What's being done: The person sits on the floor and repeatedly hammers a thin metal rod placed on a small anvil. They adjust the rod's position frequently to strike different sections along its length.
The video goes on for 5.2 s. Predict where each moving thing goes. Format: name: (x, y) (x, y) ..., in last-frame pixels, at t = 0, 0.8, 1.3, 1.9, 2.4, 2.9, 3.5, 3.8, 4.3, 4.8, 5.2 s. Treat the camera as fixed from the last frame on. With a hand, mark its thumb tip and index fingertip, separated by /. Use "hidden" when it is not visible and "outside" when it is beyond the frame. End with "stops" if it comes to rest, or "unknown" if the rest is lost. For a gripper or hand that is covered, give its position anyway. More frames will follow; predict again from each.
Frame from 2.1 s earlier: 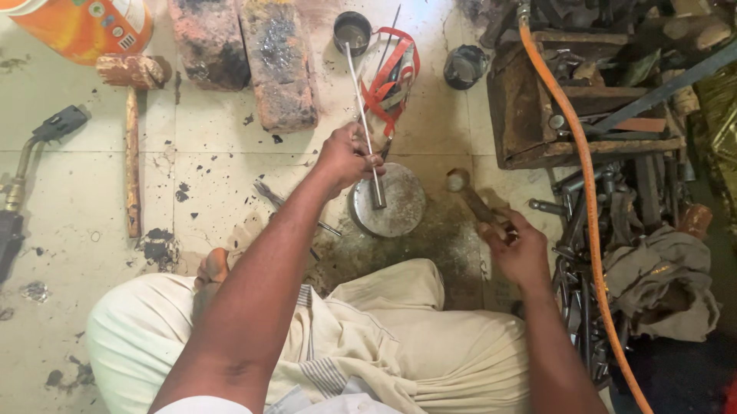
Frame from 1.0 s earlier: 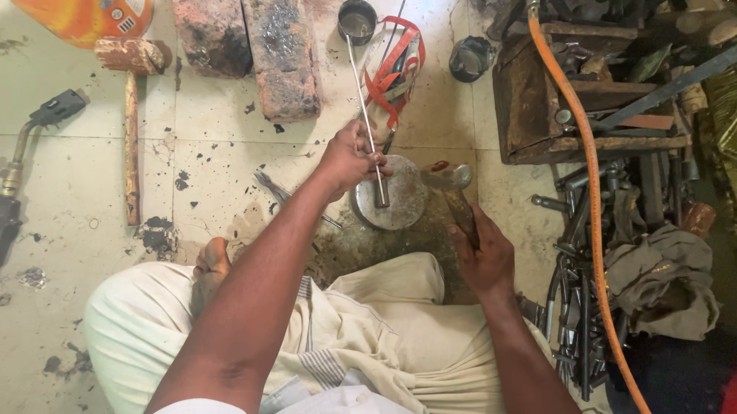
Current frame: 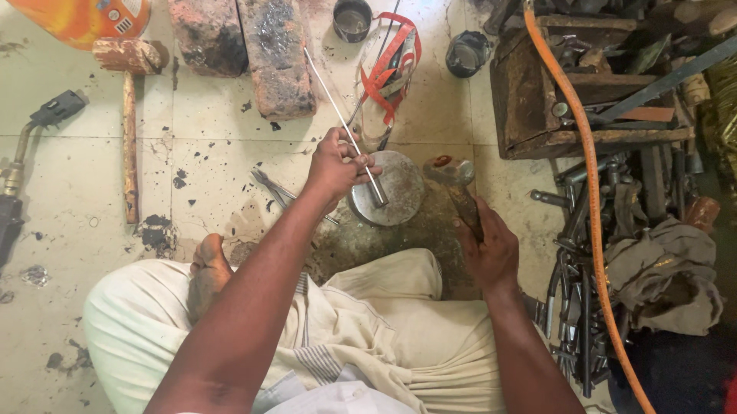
thin metal rod: (343, 124) (335, 118) (336, 113) (332, 102) (333, 90) (351, 83) (366, 81) (364, 80) (376, 81) (387, 91) (391, 90)
steel-headed hammer with wooden handle: (465, 207) (415, 216) (420, 209) (439, 210) (413, 193) (430, 179) (446, 175) (456, 169) (436, 195) (476, 192) (464, 214)
left hand: (364, 158)/(357, 140) (352, 157)/(348, 132) (350, 152)/(348, 129) (342, 145)/(345, 119) (345, 131)/(345, 105) (366, 123)/(363, 99) (378, 124)/(376, 102) (378, 122)/(375, 98) (392, 125)/(387, 105) (402, 135)/(399, 108) (406, 138)/(404, 109)
right hand: (458, 220)/(476, 196) (397, 241)/(400, 203) (407, 234)/(408, 201) (401, 218)/(400, 183) (402, 207)/(402, 165) (438, 197)/(435, 147) (467, 182)/(463, 135) (463, 175)/(485, 116) (455, 216)/(453, 171) (502, 208)/(524, 160) (489, 226)/(503, 185)

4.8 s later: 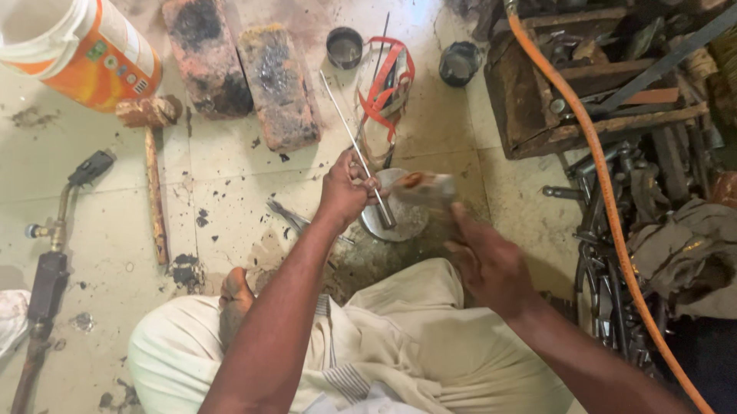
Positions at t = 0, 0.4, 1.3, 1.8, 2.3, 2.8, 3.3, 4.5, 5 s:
thin metal rod: (355, 146) (357, 146) (316, 147) (310, 187) (303, 172) (374, 151) (353, 154) (340, 143) (340, 136)
steel-headed hammer with wooden handle: (449, 219) (442, 238) (497, 258) (503, 246) (503, 246) (503, 246) (503, 246) (453, 209) (419, 214)
left hand: (373, 181)/(367, 158) (376, 184)/(371, 159) (338, 182)/(330, 165) (334, 218)/(321, 204) (325, 206)/(319, 188) (394, 187)/(390, 173) (366, 173)/(360, 159) (353, 162)/(347, 150) (356, 159)/(348, 146)
right hand: (451, 244)/(457, 206) (446, 258)/(447, 227) (474, 252)/(471, 240) (386, 274)/(400, 266) (376, 248)/(378, 242) (412, 238)/(409, 228) (393, 223)/(391, 217) (427, 220)/(433, 185) (413, 230)/(407, 196)

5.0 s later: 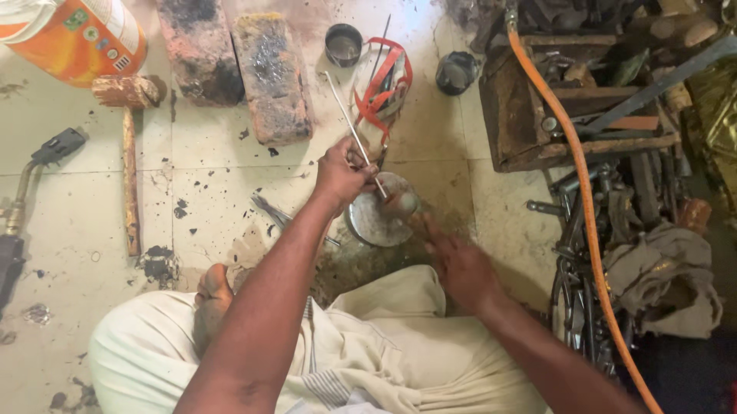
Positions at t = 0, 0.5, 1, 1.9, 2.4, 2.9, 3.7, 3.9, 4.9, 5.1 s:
thin metal rod: (359, 145) (366, 140) (379, 135) (394, 135) (393, 136) (402, 135) (420, 147) (412, 160) (540, 270) (554, 337)
steel-headed hammer with wooden handle: (426, 229) (445, 206) (477, 193) (442, 202) (460, 190) (442, 211) (517, 232) (518, 248) stops
left hand: (373, 170)/(367, 156) (378, 161)/(371, 149) (390, 156)/(384, 146) (406, 156)/(401, 145) (405, 157)/(401, 147) (412, 158)/(406, 149) (431, 173)/(424, 161) (428, 184)/(419, 174) (536, 313)/(531, 279) (562, 382)/(549, 332)
right hand: (430, 249)/(426, 214) (456, 224)/(459, 191) (491, 207)/(503, 170) (472, 216)/(474, 183) (486, 208)/(494, 167) (473, 236)/(472, 195) (544, 247)/(542, 214) (530, 258)/(526, 229) (581, 295)/(605, 256) (602, 315)/(606, 277)

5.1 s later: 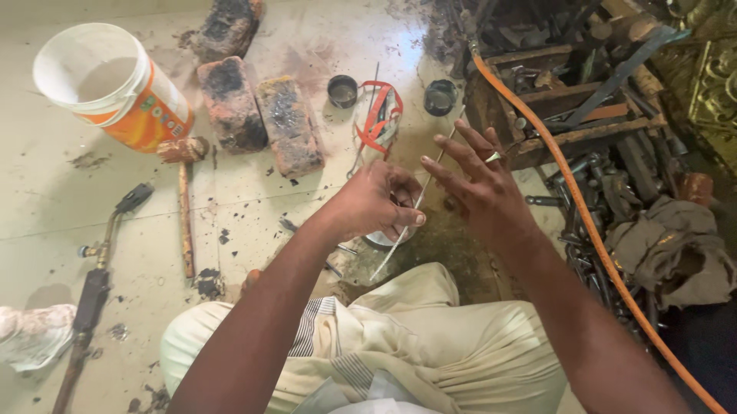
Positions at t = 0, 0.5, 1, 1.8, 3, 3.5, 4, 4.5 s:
thin metal rod: (418, 204) (411, 212) (400, 215) (382, 188) (376, 190) (378, 194) (380, 197) (383, 200)
left hand: (420, 220)/(417, 203) (413, 228)/(409, 214) (402, 230)/(401, 219) (350, 165)/(346, 163) (356, 169)/(356, 165) stops
right hand: (450, 196)/(424, 164) (453, 195)/(420, 175) (444, 192)/(418, 178) (446, 213)/(433, 201) (414, 218)/(410, 211) (415, 223)/(411, 214) (414, 227)/(409, 219) (412, 225)/(410, 224)

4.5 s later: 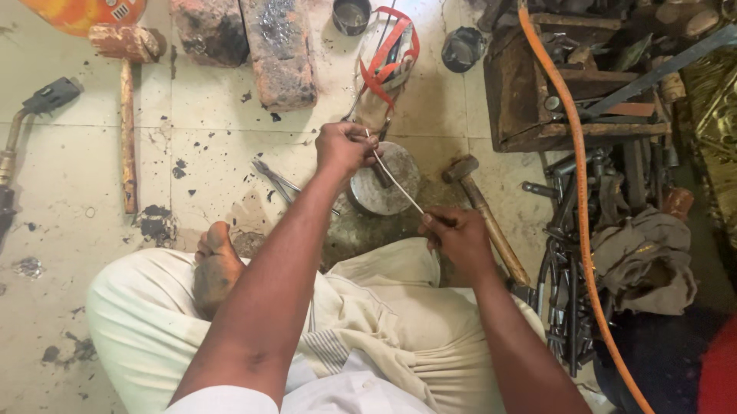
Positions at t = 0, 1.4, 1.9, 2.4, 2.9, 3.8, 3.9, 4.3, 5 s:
thin metal rod: (395, 182) (396, 188) (403, 198) (403, 200) (402, 198) (406, 199) (407, 197) (408, 197) (405, 192)
steel-headed hammer with wooden handle: (484, 213) (484, 213) (480, 194) (416, 185) (437, 170) (477, 180) (449, 194) (437, 200) (440, 178)
right hand: (426, 219)/(421, 216) (418, 225)/(418, 213) (475, 203)/(484, 185) (419, 202)/(422, 165) (445, 196)/(448, 156) (470, 208)/(483, 171) (449, 217)/(450, 179) (443, 215)/(445, 181) (439, 203)/(439, 164)

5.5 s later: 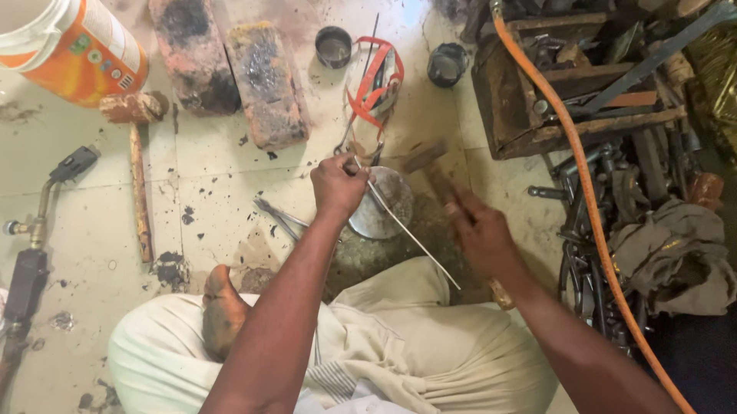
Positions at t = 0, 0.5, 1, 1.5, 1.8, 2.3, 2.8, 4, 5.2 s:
thin metal rod: (402, 227) (401, 225) (389, 218) (387, 218) (386, 221) (396, 210) (392, 212) (384, 211) (383, 213)
steel-headed hammer with wooden handle: (454, 207) (465, 222) (451, 235) (451, 235) (451, 235) (451, 235) (451, 235) (451, 235) (403, 221)
left hand: (366, 168)/(364, 163) (365, 170)/(361, 163) (360, 173)/(357, 167) (357, 172)/(355, 169) (356, 172)/(354, 169) (370, 174)/(367, 173) (367, 172)/(360, 173) (361, 183)/(352, 177) (366, 177)/(358, 167)
right hand: (449, 206)/(449, 178) (452, 213)/(446, 206) (399, 235)/(393, 235) (399, 236)/(394, 246) (398, 240)/(398, 253) (420, 243)/(413, 240) (416, 237)/(407, 234) (408, 240)/(404, 232) (409, 237)/(408, 198)

